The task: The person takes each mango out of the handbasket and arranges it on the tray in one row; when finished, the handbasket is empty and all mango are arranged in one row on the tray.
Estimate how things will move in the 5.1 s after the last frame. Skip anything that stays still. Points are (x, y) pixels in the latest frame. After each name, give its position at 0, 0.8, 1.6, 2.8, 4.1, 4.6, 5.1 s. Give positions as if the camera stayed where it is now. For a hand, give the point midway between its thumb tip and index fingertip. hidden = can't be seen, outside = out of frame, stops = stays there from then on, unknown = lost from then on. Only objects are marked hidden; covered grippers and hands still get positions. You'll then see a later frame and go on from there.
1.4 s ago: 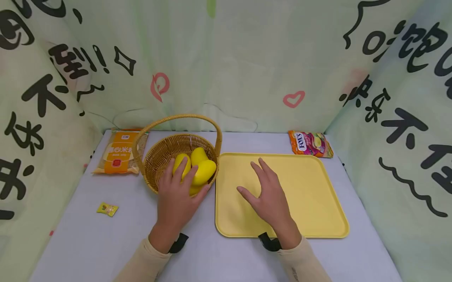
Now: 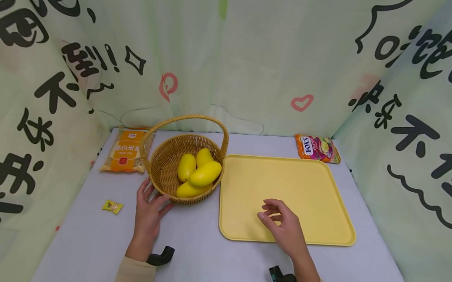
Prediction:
yellow mango: (206, 174) (206, 174) (202, 177) (201, 179) (231, 175) (248, 180) (243, 185)
right hand: (266, 205) (232, 186) (208, 176) (205, 181) (231, 177) (248, 181) (245, 185)

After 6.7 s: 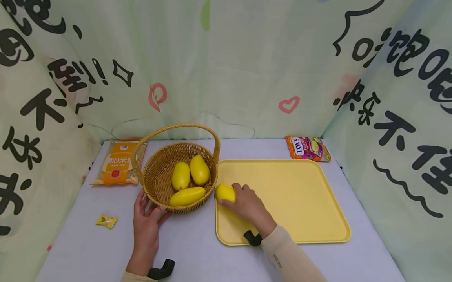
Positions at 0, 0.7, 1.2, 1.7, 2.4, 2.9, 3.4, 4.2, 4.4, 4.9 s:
yellow mango: (226, 194) (228, 197) (231, 200) stops
right hand: (233, 193) (236, 196) (244, 196) (250, 198) (220, 189) (200, 188) (186, 189) (180, 196) (179, 198) (181, 199)

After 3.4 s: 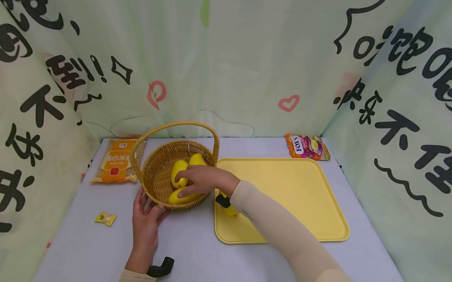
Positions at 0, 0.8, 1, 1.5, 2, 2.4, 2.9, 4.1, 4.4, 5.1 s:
yellow mango: (184, 196) (183, 195) (183, 195) (183, 195) (187, 195) (188, 195) (190, 188) (201, 178) (210, 180) (238, 182)
right hand: (185, 188) (179, 194) (178, 197) (180, 197) (184, 196) (185, 196) (185, 190) (197, 171) (207, 171) (237, 170)

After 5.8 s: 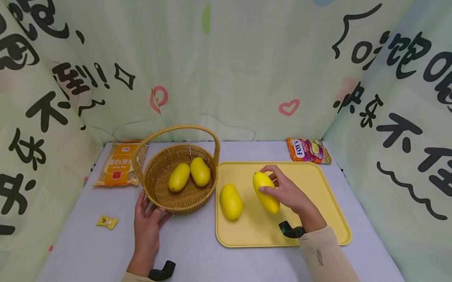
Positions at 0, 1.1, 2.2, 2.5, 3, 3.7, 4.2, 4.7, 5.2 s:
yellow mango: (266, 193) (260, 202) (253, 199) (253, 199) (253, 200) (247, 200) stops
right hand: (266, 180) (260, 188) (254, 186) (254, 185) (255, 185) (264, 184) (263, 177) (240, 172) (216, 176)

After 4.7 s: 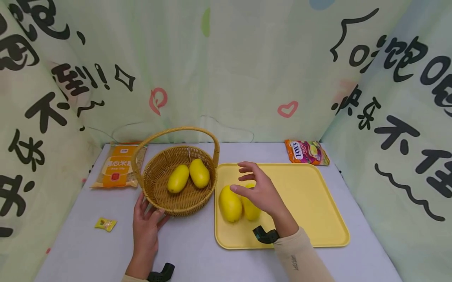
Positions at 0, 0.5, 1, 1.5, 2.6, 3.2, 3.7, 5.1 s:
yellow mango: (199, 173) (199, 173) (198, 172) (198, 173) (198, 176) (199, 176) (196, 177) (190, 175)
right hand: (240, 174) (216, 177) (202, 174) (195, 170) (195, 169) (198, 174) (193, 172) (191, 171)

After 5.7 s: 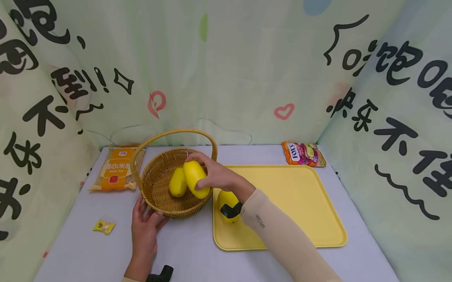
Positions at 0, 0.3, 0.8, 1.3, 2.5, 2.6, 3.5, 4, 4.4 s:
yellow mango: (196, 179) (210, 183) (239, 191) (269, 197) (278, 199) (276, 200) (271, 203) stops
right hand: (198, 173) (213, 176) (243, 185) (273, 190) (277, 193) (276, 193) (270, 195) (272, 195) (275, 197)

